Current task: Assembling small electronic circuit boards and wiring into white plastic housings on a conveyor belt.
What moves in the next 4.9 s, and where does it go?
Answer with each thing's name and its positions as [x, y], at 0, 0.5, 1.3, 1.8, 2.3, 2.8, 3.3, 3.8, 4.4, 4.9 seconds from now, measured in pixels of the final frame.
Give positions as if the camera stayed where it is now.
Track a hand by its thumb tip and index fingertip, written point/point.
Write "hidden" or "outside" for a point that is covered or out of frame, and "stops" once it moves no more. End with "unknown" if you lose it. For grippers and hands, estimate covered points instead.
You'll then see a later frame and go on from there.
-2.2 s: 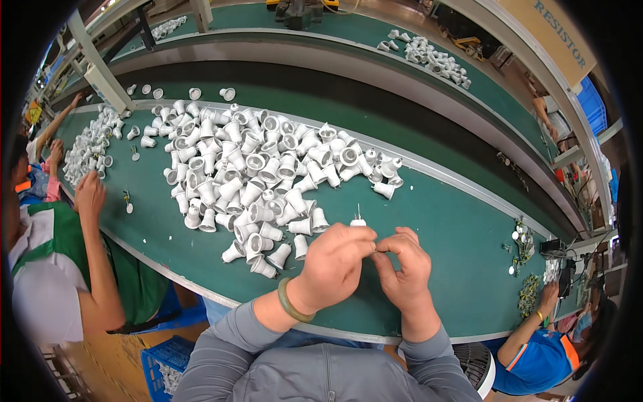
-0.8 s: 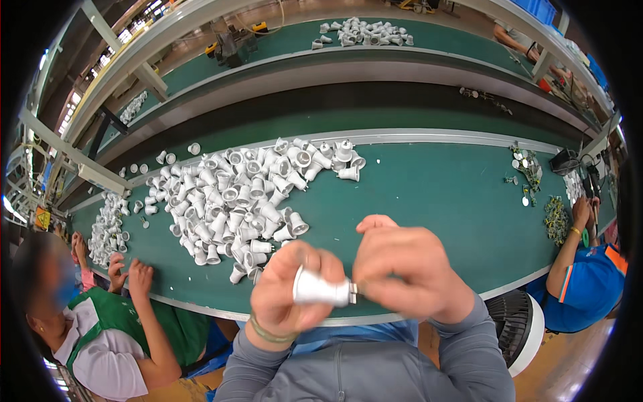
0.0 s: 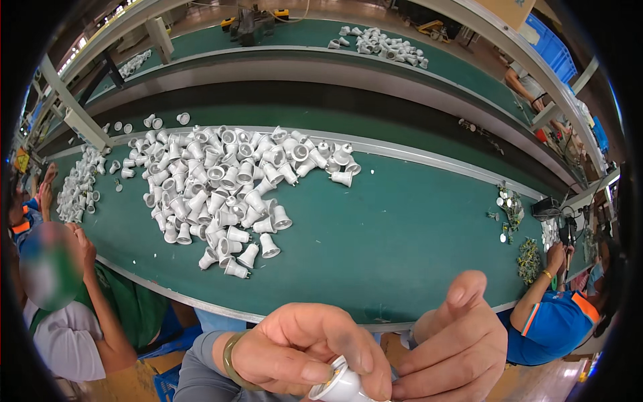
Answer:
white plastic lamp housing: [344, 385] [318, 389] [277, 304] [321, 228] [297, 162] [273, 111] [267, 116] stops
small circuit board with wired LED disc: hidden hidden hidden hidden hidden hidden hidden hidden [382, 176] [347, 223]
left hand: [318, 371]/[365, 356] [318, 367]/[353, 376] [245, 314]/[241, 261] [309, 236]/[319, 215] [289, 159]/[304, 151] [271, 115]/[284, 100] [261, 114]/[272, 109] [351, 253]/[362, 246] [355, 234]/[362, 223] [338, 231]/[337, 228]
right hand: outside outside [377, 296]/[378, 294] [358, 226]/[358, 218] [431, 158]/[439, 148] [450, 131]/[450, 114] [444, 125]/[442, 120] [462, 138]/[463, 130] [390, 190]/[396, 183] [346, 239]/[349, 227]

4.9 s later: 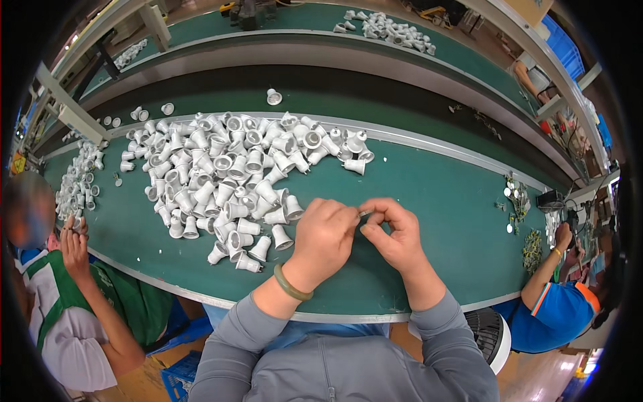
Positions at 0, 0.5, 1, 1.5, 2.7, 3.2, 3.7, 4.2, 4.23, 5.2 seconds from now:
small circuit board with wired LED disc: [363, 212] [367, 221] [373, 219] [361, 224] [367, 227] [376, 217] [371, 224] [371, 224] [370, 224] [389, 201]
left hand: [354, 220]/[353, 217] [358, 231]/[360, 223] [362, 228]/[368, 223] [347, 211]/[352, 217] [350, 220]/[349, 230] [327, 202]/[331, 210] [335, 203]/[340, 213] [340, 204]/[341, 212] [344, 208]/[344, 215] [281, 156]/[284, 148]
right hand: [362, 228]/[364, 216] [373, 219]/[372, 210] [377, 214]/[376, 212] [376, 218]/[375, 213] [360, 233]/[362, 221] [370, 222]/[375, 213] [366, 227]/[371, 221] [367, 227]/[371, 223] [366, 228]/[370, 223] [388, 206]/[394, 196]

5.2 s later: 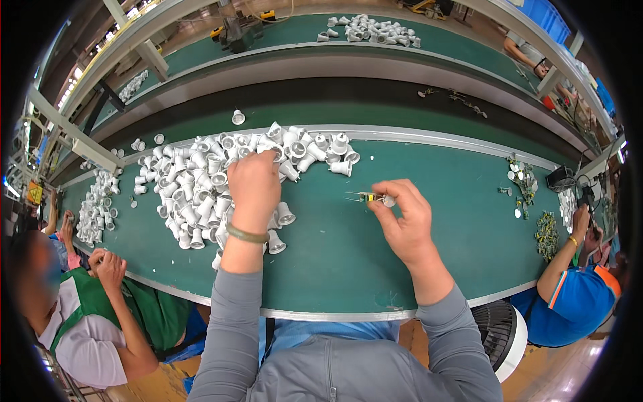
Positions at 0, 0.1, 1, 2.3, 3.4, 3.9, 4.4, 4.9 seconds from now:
small circuit board with wired LED disc: [372, 198] [373, 199] [349, 220] [346, 223] hidden hidden hidden hidden
white plastic lamp housing: [276, 155] [291, 167] [348, 208] [353, 214] [354, 217] [352, 213] [327, 189] [319, 210]
left hand: [271, 169]/[273, 160] [293, 175]/[290, 167] [337, 232]/[341, 212] [336, 235]/[338, 217] [336, 236]/[338, 219] [335, 238]/[342, 214] [329, 228]/[342, 219] [335, 229]/[345, 215]
right hand: [372, 204]/[375, 192] [373, 206]/[379, 197] [359, 229]/[359, 226] [355, 230]/[355, 226] [350, 230]/[352, 230] [347, 233]/[345, 227] [349, 234]/[348, 229] [348, 228]/[352, 223]

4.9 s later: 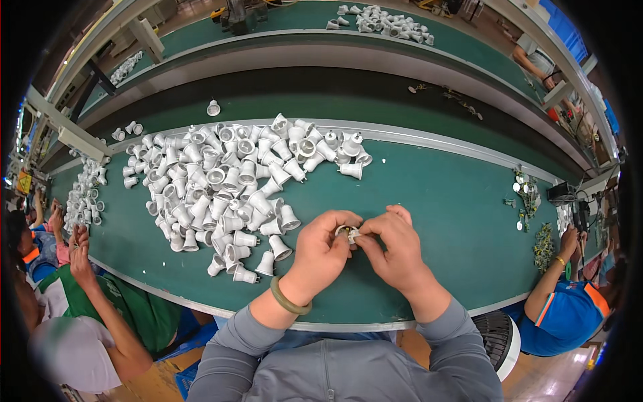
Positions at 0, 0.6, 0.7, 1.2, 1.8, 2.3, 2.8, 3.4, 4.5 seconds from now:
white plastic lamp housing: [348, 236] [324, 228] [314, 224] [296, 196] [310, 221] [289, 88] [241, 93] stops
small circuit board with wired LED disc: [417, 88] [417, 88] [417, 88] [416, 94] [416, 102] [391, 164] [364, 204] [362, 209] [360, 211]
left hand: [343, 236]/[356, 223] [343, 220]/[347, 212] [339, 221]/[347, 213] [343, 219]/[352, 208] [344, 217]/[352, 194] [304, 111]/[309, 97] [368, 170]/[362, 171] [347, 218]/[350, 213] [339, 204]/[351, 203]
right hand: [358, 238]/[364, 234] [393, 187]/[394, 184] [399, 154]/[399, 147] [399, 85]/[409, 79] [419, 102]/[417, 102] [395, 180]/[392, 179] [377, 200]/[381, 194] [367, 211]/[369, 198] [376, 211]/[373, 199]

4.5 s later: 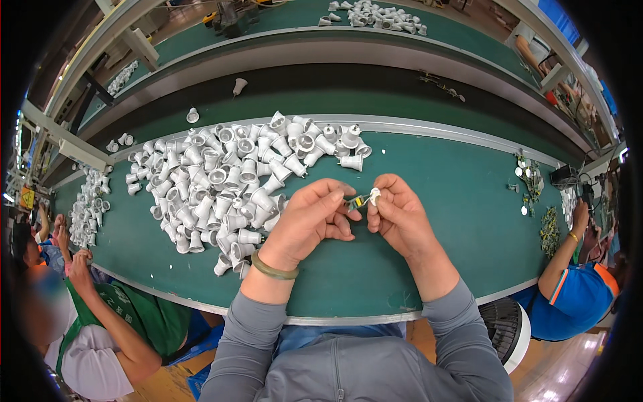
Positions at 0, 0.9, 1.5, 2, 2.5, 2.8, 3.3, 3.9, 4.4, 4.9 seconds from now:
small circuit board with wired LED disc: [361, 201] [364, 210] [372, 205] [366, 208] [384, 194] [388, 208] [388, 206] [377, 216] [357, 217] [365, 216]
white plastic lamp housing: hidden hidden hidden hidden hidden hidden [305, 196] [345, 216] [353, 227] [350, 230]
white plastic lamp housing: hidden hidden hidden hidden hidden hidden [318, 198] [316, 178] stops
left hand: [339, 196]/[351, 195] [348, 203]/[350, 213] [351, 200]/[353, 213] [315, 184]/[322, 194] [297, 188]/[302, 204] [261, 198]/[244, 200] [307, 203]/[305, 196] [338, 229]/[344, 184] [346, 235]/[352, 209] [346, 235]/[351, 211]
right hand: [377, 200]/[373, 189] [360, 219]/[357, 204] [364, 212]/[371, 204] [364, 216]/[369, 206] [386, 201]/[393, 192] [376, 207]/[384, 200] [389, 205]/[384, 197] [383, 220]/[388, 219] [367, 227]/[368, 225] [362, 230]/[362, 228]

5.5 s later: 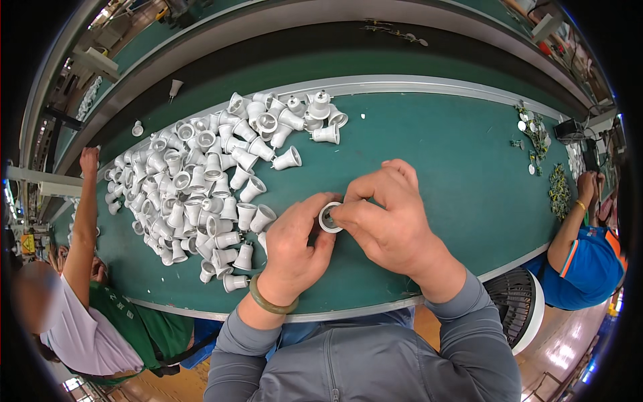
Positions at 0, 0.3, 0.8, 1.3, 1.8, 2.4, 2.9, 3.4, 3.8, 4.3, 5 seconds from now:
white plastic lamp housing: [331, 217] [328, 219] [298, 217] [297, 232] [287, 216] [263, 207] [218, 130] [188, 71] stops
small circuit board with wired LED disc: hidden hidden hidden hidden hidden [396, 40] [353, 124] [336, 180] [333, 200] [335, 211] [336, 197]
left hand: [331, 221]/[334, 195] [329, 222]/[333, 198] [310, 216]/[314, 194] [331, 222]/[335, 189] [318, 199]/[319, 193] [296, 196]/[300, 175] [235, 79]/[236, 67] [330, 190]/[327, 181] [320, 204]/[321, 202] [325, 212]/[331, 197] [316, 194]/[324, 195]
right hand: [347, 218]/[344, 217] [343, 223]/[340, 221] [330, 230]/[320, 212] [335, 210]/[336, 202] [413, 58]/[416, 47] [401, 42]/[397, 48] [367, 133]/[359, 123] [351, 174]/[348, 165] [335, 193]/[331, 190] [339, 203]/[335, 200] [340, 208]/[333, 192]

